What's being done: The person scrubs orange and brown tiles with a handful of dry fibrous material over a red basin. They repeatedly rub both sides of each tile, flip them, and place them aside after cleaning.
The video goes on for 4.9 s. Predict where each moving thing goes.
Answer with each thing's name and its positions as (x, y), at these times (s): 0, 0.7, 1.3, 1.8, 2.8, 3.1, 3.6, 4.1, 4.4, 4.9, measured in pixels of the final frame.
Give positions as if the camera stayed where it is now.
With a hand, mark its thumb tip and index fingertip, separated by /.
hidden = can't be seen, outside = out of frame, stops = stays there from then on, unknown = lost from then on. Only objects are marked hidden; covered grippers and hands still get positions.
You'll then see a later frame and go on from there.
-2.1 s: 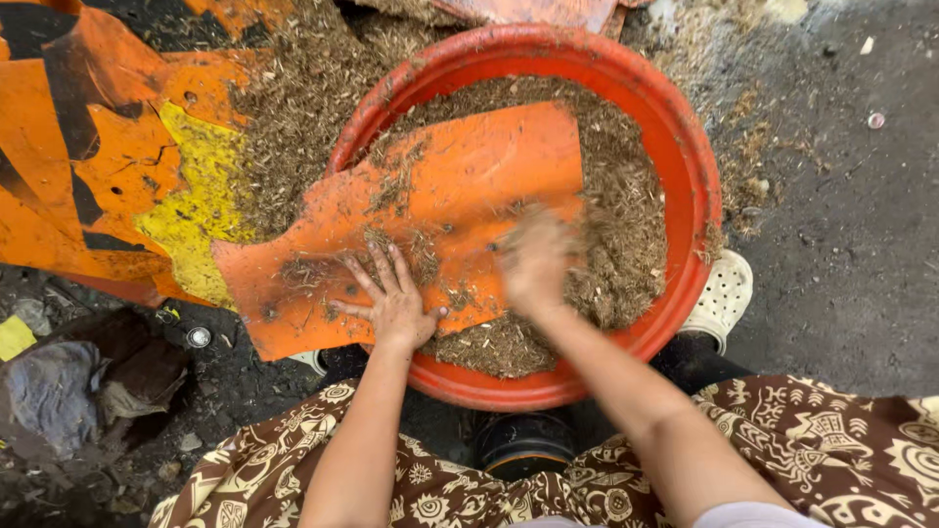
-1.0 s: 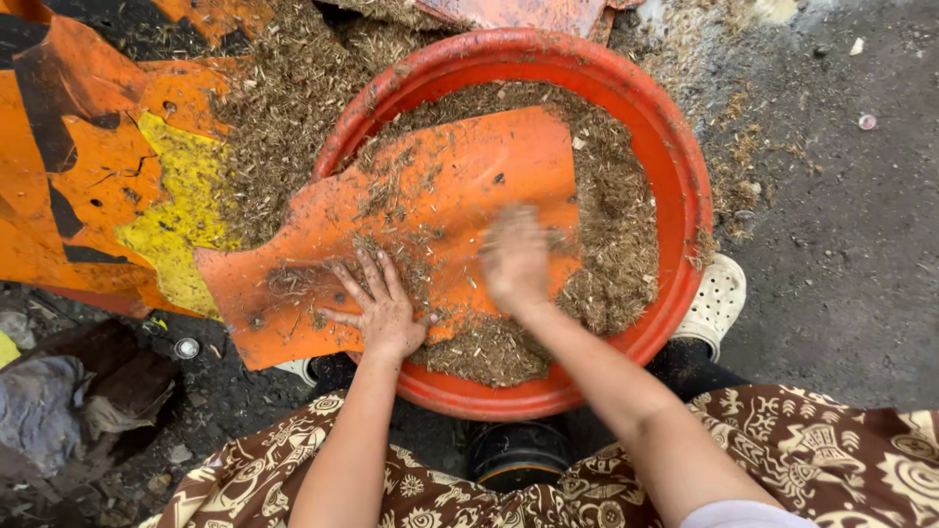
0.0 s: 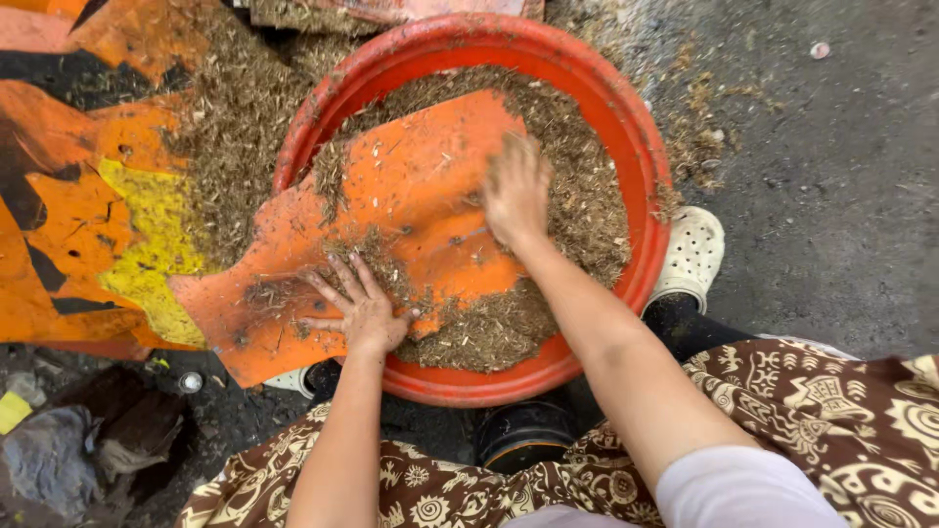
orange and brown flat tile: (374, 238) (382, 226) (342, 248) (335, 240) (354, 234) (352, 227) (313, 235) (355, 180) (355, 199) (351, 209)
handful of dry brown fibers: (516, 158) (439, 232) (317, 207) (468, 206) (560, 213) hidden hidden hidden (569, 184) (349, 202)
left hand: (420, 309)/(350, 254) (415, 307)/(348, 247) (322, 301)/(281, 267) (282, 288)/(270, 256) (361, 330)/(367, 292) (347, 306)/(355, 280) (244, 174)/(258, 110) (283, 117)/(276, 86) (352, 186)/(346, 139) (315, 227)/(304, 199)
right hand: (484, 178)/(501, 143) (418, 273)/(431, 240) (301, 260)/(296, 197) (423, 226)/(443, 183) (551, 231)/(561, 199) (634, 187)/(608, 185) (584, 185)/(580, 185) (535, 228)/(550, 153) (551, 209)/(562, 159) (472, 203)/(487, 160)

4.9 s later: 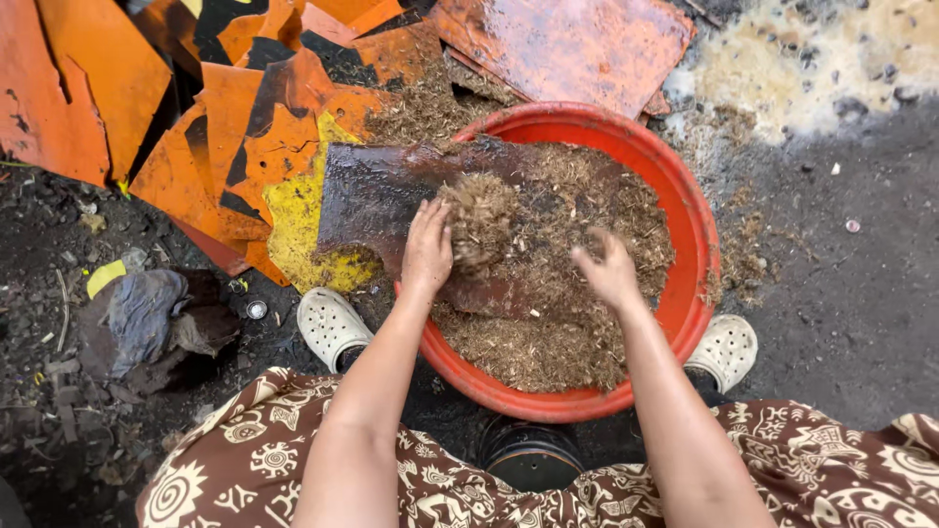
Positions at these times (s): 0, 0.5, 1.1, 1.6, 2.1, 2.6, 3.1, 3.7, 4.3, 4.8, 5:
orange and brown flat tile: (477, 223) (464, 217) (454, 194) (468, 197) (462, 197) (466, 194) (474, 205) (462, 206) stops
handful of dry brown fibers: (478, 217) (455, 198) (485, 127) (517, 112) (493, 116) (430, 146) (351, 151) (391, 142) (409, 130) (429, 170) (493, 130)
left hand: (446, 224)/(447, 203) (498, 236)/(505, 201) (502, 155)/(511, 125) (542, 146)/(542, 111) (509, 146)/(520, 117) (454, 185)/(456, 156) (377, 163)/(363, 139) (428, 162)/(405, 132) (426, 148)/(416, 116) (448, 184)/(440, 159) (507, 150)/(505, 117)
right hand: (572, 251)/(592, 227) (508, 302)/(549, 230) (508, 289)/(553, 220) (510, 288)/(553, 221) (508, 285)/(546, 232) (506, 292)/(546, 229) (504, 297)/(547, 229) (505, 304)/(550, 238) (507, 302)/(551, 240) (507, 298)/(548, 234) (505, 292)/(549, 230)

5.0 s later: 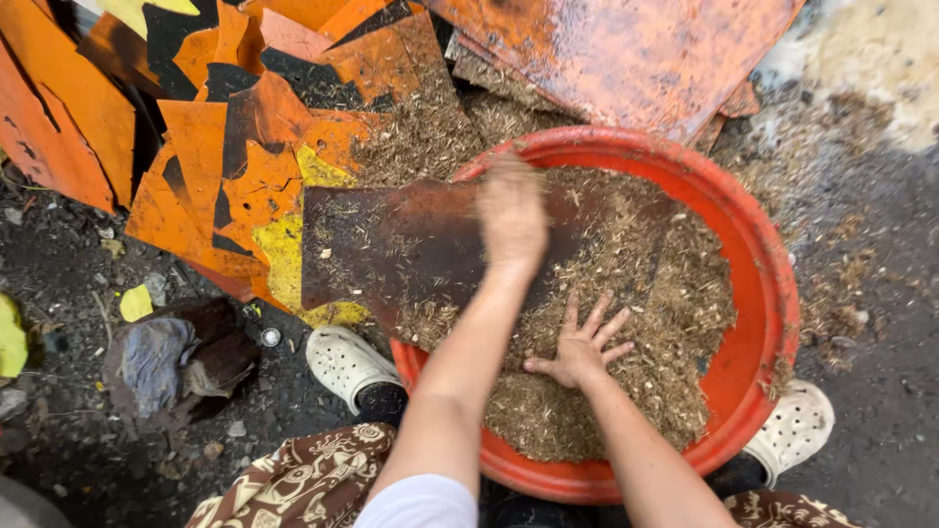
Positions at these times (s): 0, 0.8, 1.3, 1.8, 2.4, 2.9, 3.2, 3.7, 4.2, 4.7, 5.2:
orange and brown flat tile: (481, 257) (483, 256) (482, 263) (480, 260) (493, 264) (481, 271) (471, 272) (479, 267) (471, 267) stops
handful of dry brown fibers: (509, 179) (515, 212) (546, 190) (446, 245) (542, 277) (555, 298) (584, 245) (648, 285) (660, 306) (677, 304) (684, 275)
left hand: (527, 199)/(523, 163) (513, 232)/(527, 207) (555, 202)/(565, 190) (460, 252)/(461, 238) (517, 325)/(493, 236) (505, 361)/(476, 269) (506, 358)/(475, 268) (509, 361)/(478, 270) (506, 365)/(477, 276) stops
right hand: (523, 362)/(578, 286) (528, 362)/(578, 289) (527, 366)/(578, 291) (530, 369)/(580, 295) (539, 369)/(591, 298) (531, 309)/(536, 268) (553, 244)/(576, 208) (625, 292)/(656, 266) (620, 309)/(648, 275) (629, 301)/(653, 263) (639, 280)/(670, 246)

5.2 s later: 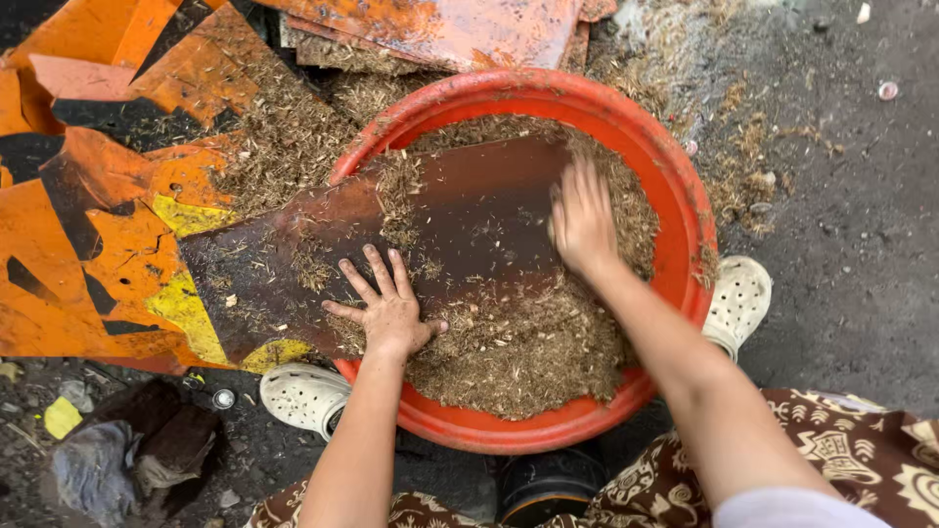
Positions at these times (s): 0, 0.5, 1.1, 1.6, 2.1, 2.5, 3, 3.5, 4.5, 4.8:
orange and brown flat tile: (384, 246) (386, 251) (382, 240) (381, 251) (378, 249) (373, 247) (382, 254) (387, 255) (406, 262) (400, 272)
handful of dry brown fibers: (587, 183) (571, 164) (583, 216) (574, 228) (525, 273) (552, 251) (553, 222) (576, 211) (511, 312) (478, 297)
left hand: (449, 332)/(391, 256) (447, 333)/(389, 258) (447, 325)/(391, 251) (447, 327)/(392, 251) (447, 329)/(395, 251) (445, 325)/(395, 243) (450, 331)/(398, 252) (450, 332)/(401, 252) (383, 327)/(350, 276) (385, 326)/(347, 275)
right hand: (548, 203)/(565, 160) (530, 185)/(542, 137) (539, 232)/(555, 190) (541, 245)/(559, 202) (503, 300)/(514, 255) (543, 268)/(553, 229) (511, 250)/(529, 206) (539, 228)/(561, 190) (491, 326)/(495, 289) (458, 307)/(479, 270)

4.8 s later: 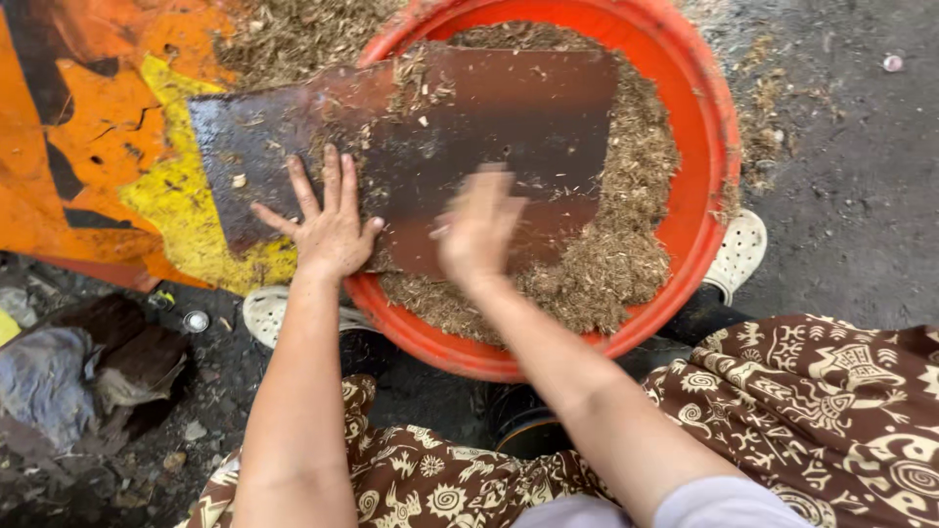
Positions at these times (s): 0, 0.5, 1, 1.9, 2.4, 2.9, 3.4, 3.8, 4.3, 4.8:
orange and brown flat tile: (403, 158) (411, 163) (415, 160) (407, 127) (403, 139) (398, 139) (408, 155) (444, 132) (418, 99) (414, 60)
handful of dry brown fibers: (484, 198) (622, 172) (617, 146) hidden hidden hidden hidden hidden hidden hidden
left hand: (382, 218)/(345, 153) (403, 235)/(345, 157) (401, 229)/(346, 150) (404, 216)/(343, 142) (396, 214)/(341, 137) (401, 207)/(345, 129) (415, 209)/(359, 145) (507, 251)/(479, 190) (471, 249)/(407, 147) (463, 238)/(422, 139)
right hand: (462, 206)/(488, 169) (598, 153)/(627, 137) (574, 130)/(608, 96) (481, 105)/(504, 57) (402, 140)/(411, 93) (471, 211)/(492, 167) (578, 180)/(620, 149) (639, 119)/(656, 115) (514, 126)/(540, 80) (583, 105)/(639, 70)

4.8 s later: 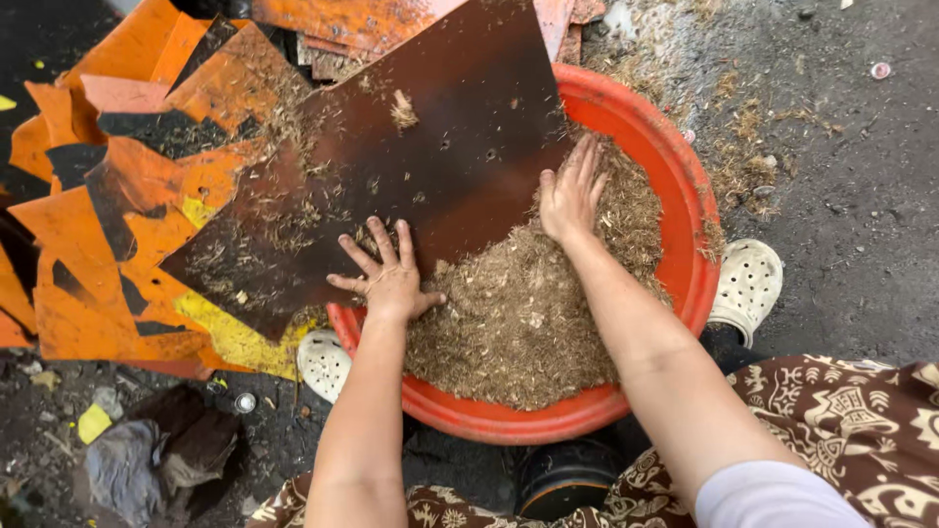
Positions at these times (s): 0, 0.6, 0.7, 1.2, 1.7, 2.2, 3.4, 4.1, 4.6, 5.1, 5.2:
orange and brown flat tile: (384, 161) (398, 210) (412, 221) (403, 259) (377, 245) (337, 247) (348, 259) (344, 245) stops
handful of dry brown fibers: hidden hidden hidden hidden hidden hidden (461, 228) (482, 207) (542, 188) (445, 126) (537, 149)
left hand: (446, 304)/(399, 223) (457, 305)/(398, 262) (461, 313)/(406, 283) (451, 349)/(401, 355) (344, 324)/(314, 306) (191, 245)/(183, 210) (390, 351)/(328, 268) (398, 322)/(326, 251) (411, 326)/(337, 247) stops
right hand: (540, 174)/(584, 139) (588, 223)/(610, 225) (598, 243)/(614, 248) (538, 342)/(557, 316) (568, 281)/(576, 273) (573, 253)/(599, 232) (442, 229)/(455, 181) (453, 214)/(479, 181) (512, 194)/(533, 160) (427, 149)/(431, 105) (496, 157)/(518, 117)

